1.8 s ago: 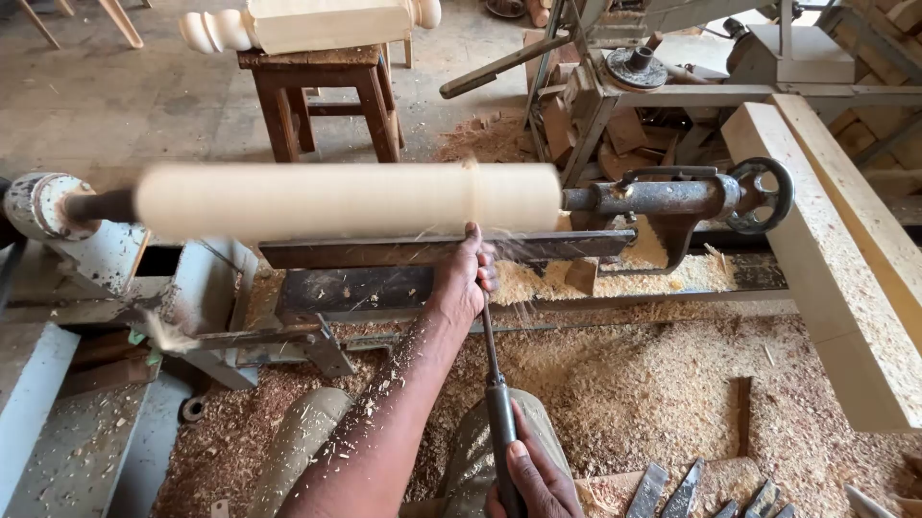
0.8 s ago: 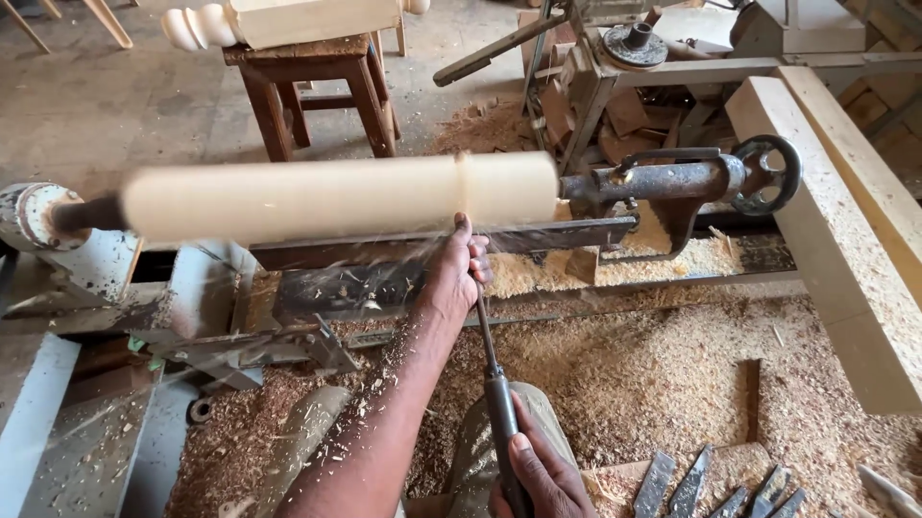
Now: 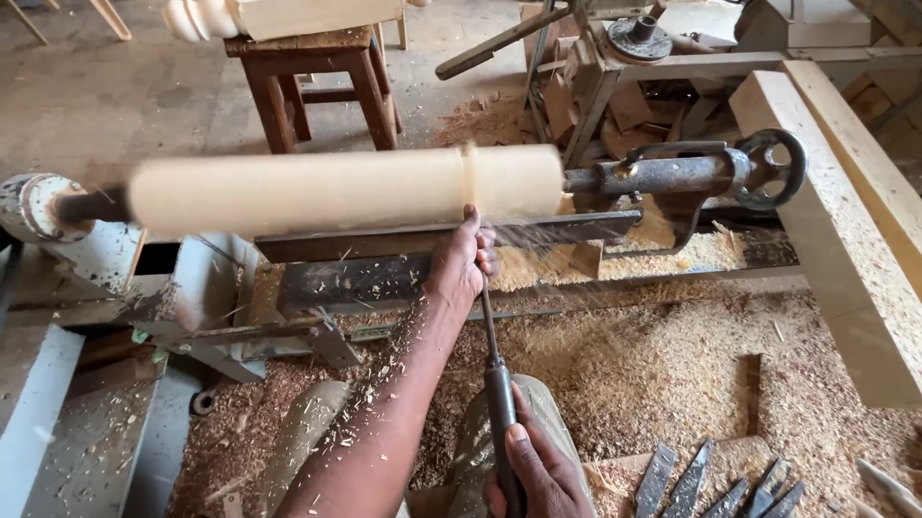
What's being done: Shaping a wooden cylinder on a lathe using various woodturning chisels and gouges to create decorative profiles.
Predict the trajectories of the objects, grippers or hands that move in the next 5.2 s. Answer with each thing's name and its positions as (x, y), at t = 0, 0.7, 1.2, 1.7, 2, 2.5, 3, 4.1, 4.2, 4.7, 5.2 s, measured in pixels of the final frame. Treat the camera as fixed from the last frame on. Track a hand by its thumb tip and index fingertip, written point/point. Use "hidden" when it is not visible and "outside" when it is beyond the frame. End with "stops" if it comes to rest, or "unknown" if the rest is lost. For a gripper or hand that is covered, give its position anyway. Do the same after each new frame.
thin gouge with dark handle: (494, 366) (499, 362) (500, 355) (499, 360) (496, 361) (556, 423) outside hidden hidden hidden hidden
wide flat steel chisel: hidden hidden hidden hidden hidden hidden hidden (599, 371) (560, 345) (515, 321) (506, 319)
left hand: (470, 205)/(478, 226) (464, 205)/(475, 223) (470, 205)/(478, 214) (473, 209)/(480, 211) (466, 205)/(474, 215) (502, 246)/(513, 258) (520, 399)/(526, 401) (573, 339)/(570, 357) (543, 292)/(561, 319) (452, 216)/(479, 224) (450, 209)/(478, 228)
right hand: (512, 423)/(506, 386) (524, 418)/(512, 384) (520, 415)/(511, 382) (520, 417)/(510, 385) (519, 421)/(510, 384) (578, 503)/(590, 480) outside (581, 395)/(589, 385) (561, 383)/(568, 360) (533, 352)/(531, 319) (518, 350)/(518, 315)

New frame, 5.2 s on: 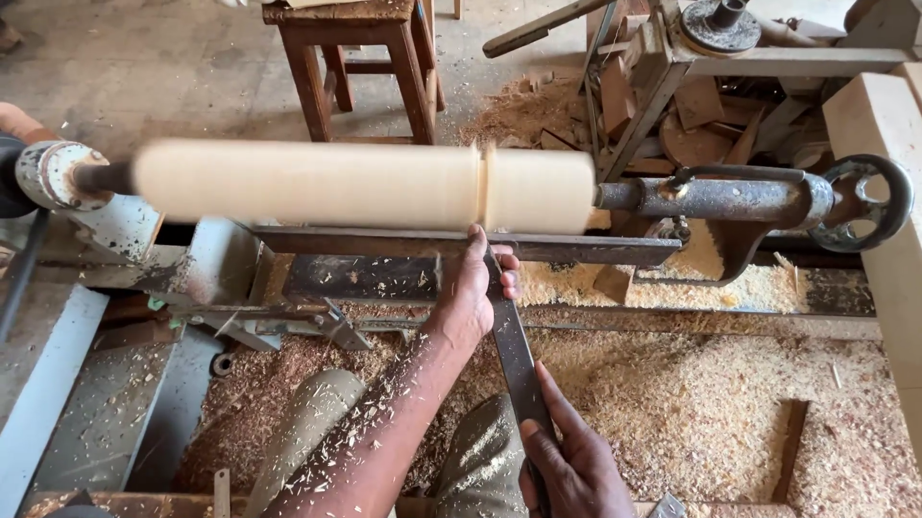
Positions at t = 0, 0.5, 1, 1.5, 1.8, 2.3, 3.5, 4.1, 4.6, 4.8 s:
wide flat steel chisel: (520, 371) (548, 365) (553, 363) (559, 359) (569, 358) (564, 356) (583, 350) (571, 357) (571, 355) (560, 356)
right hand: (526, 421)/(535, 369) (570, 413)/(567, 364) (574, 405)/(569, 364) (584, 403)/(575, 362) (596, 402)/(583, 361) (590, 401)/(579, 354) (625, 387)/(602, 340) (608, 394)/(591, 345) (609, 400)/(587, 351) (593, 401)/(575, 356)

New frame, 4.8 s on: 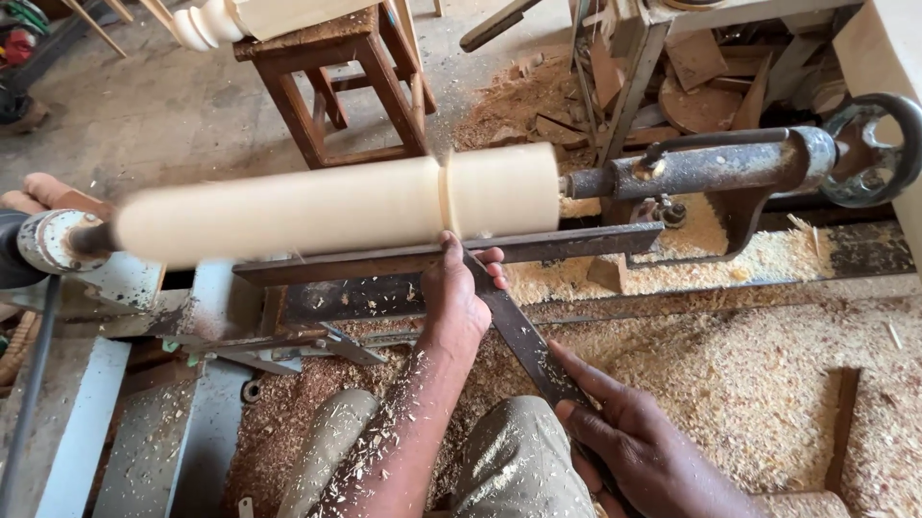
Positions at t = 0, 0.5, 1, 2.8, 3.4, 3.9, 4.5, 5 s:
wide flat steel chisel: (537, 360) (564, 350) (563, 348) hidden hidden hidden hidden hidden
long round steel gouge: hidden hidden hidden hidden (666, 416) (492, 413) (492, 404) (531, 410)
left hand: (444, 232)/(469, 244) (445, 235)/(478, 238) (440, 233)/(470, 236) (410, 454)/(428, 458) (619, 427)/(634, 454) (461, 273)/(499, 292) (458, 232)/(487, 276) (493, 221)/(534, 270)
right hand: (561, 409)/(548, 360) (588, 383)/(574, 335) (584, 374)/(565, 326) (737, 421)/(738, 424) unknown

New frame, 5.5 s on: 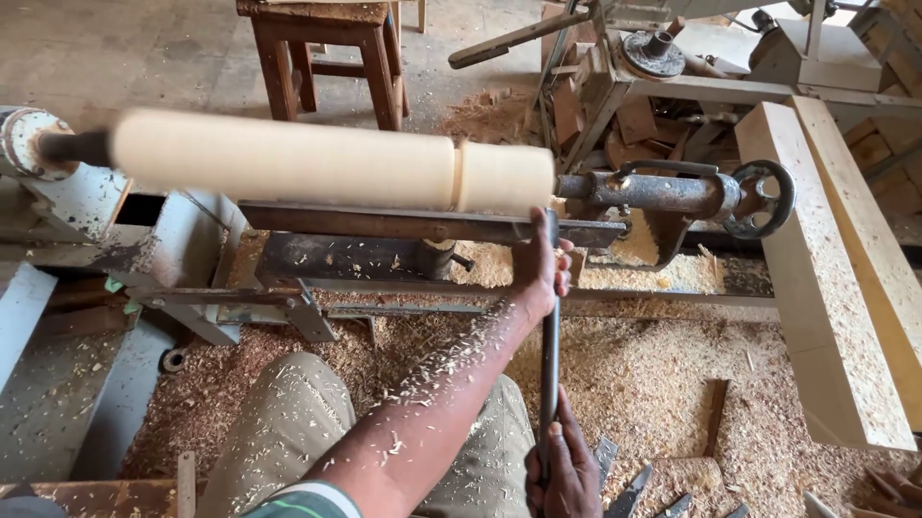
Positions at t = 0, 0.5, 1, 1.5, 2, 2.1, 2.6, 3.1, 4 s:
long round steel gouge: (549, 363) (535, 362) (529, 359) (555, 357) (508, 358) (498, 358) (495, 354) (549, 350) (508, 359)
left hand: (535, 208)/(563, 253) (518, 211)/(532, 246) (524, 197)/(534, 243) (550, 197)/(558, 244) (479, 195)/(496, 239) (471, 195)/(491, 235) (490, 192)/(499, 237) (544, 199)/(560, 238) (487, 197)/(499, 238)
right hand: (554, 425)/(558, 390) (546, 422)/(550, 392) (534, 418)/(540, 387) (562, 419)/(567, 388) (521, 421)/(527, 385) (511, 420)/(516, 383) (497, 417)/(507, 384) (555, 413)/(561, 387) (516, 420)/(524, 384)

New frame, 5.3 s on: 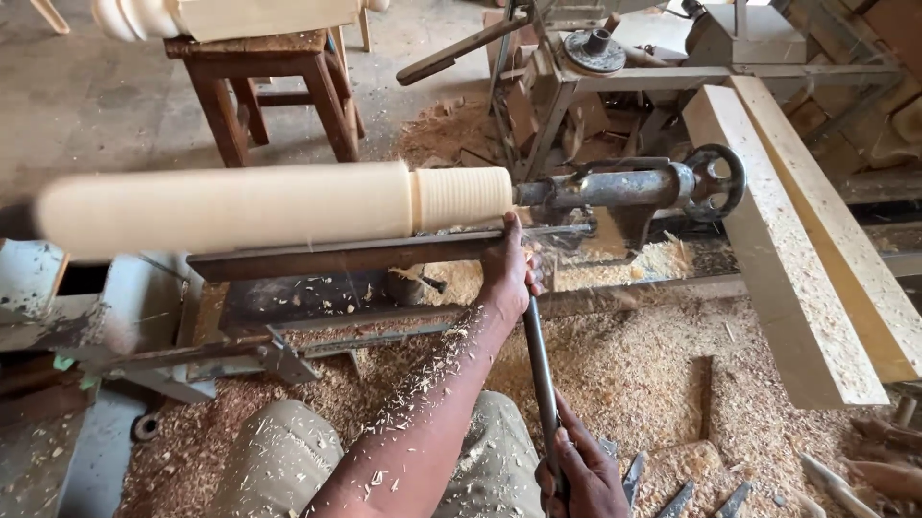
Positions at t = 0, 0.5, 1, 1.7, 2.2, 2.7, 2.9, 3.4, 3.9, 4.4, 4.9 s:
long round steel gouge: (540, 367) (506, 376) (464, 378) (535, 368) (558, 362) (549, 362) (540, 365) (510, 376) (465, 385) (462, 386) (450, 385)
left hand: (511, 212)/(529, 251) (472, 219)/(488, 255) (449, 219)/(470, 257) (514, 216)/(526, 253) (525, 213)/(542, 248) (503, 215)/(518, 251) (499, 215)/(524, 247) (483, 222)/(496, 249) (442, 236)/(456, 255) (456, 224)/(468, 251) (438, 230)/(459, 258)
right hand: (560, 432)/(551, 400) (524, 439)/(523, 407) (479, 450)/(479, 411) (553, 432)/(546, 402) (581, 427)/(573, 395) (573, 424)/(567, 392) (560, 427)/(558, 399) (523, 437)/(525, 404) (485, 446)/(455, 442) (482, 438)/(450, 467) (469, 446)/(438, 480)

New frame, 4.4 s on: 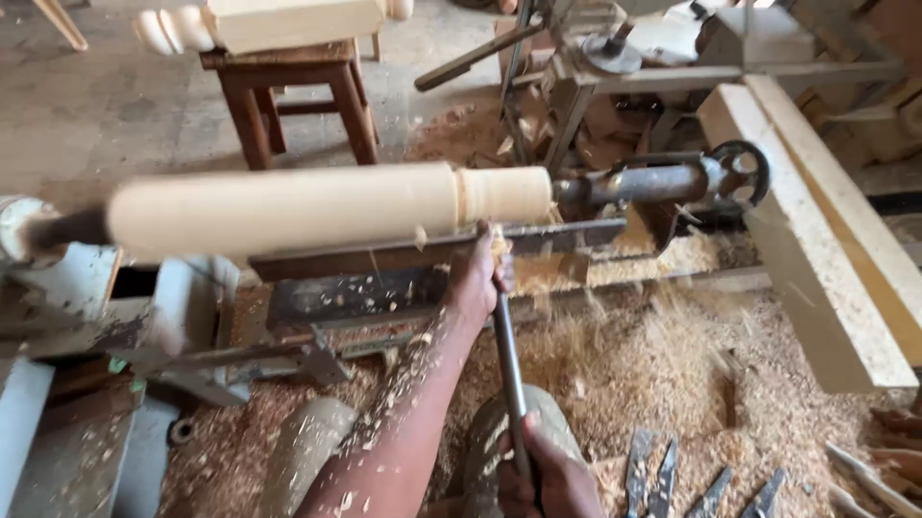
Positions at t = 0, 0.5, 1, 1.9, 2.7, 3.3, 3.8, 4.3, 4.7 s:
long round steel gouge: (510, 368) (498, 368) (493, 367) (526, 352) (500, 364) (479, 365) (481, 369) (480, 368) (495, 364)
left hand: (495, 216)/(507, 241) (478, 221)/(498, 248) (485, 222)/(496, 243) (504, 214)/(526, 245) (479, 223)/(506, 243) (470, 226)/(501, 243) (481, 226)/(505, 246) (479, 220)/(496, 244) (483, 215)/(506, 244)
right hand: (533, 416)/(505, 444) (519, 425)/(491, 457) (507, 423)/(481, 453) (546, 414)/(521, 438) (519, 422)/(502, 458) (484, 424)/(468, 460) (484, 424)/(469, 463) (492, 426)/(471, 460) (511, 420)/(492, 456)

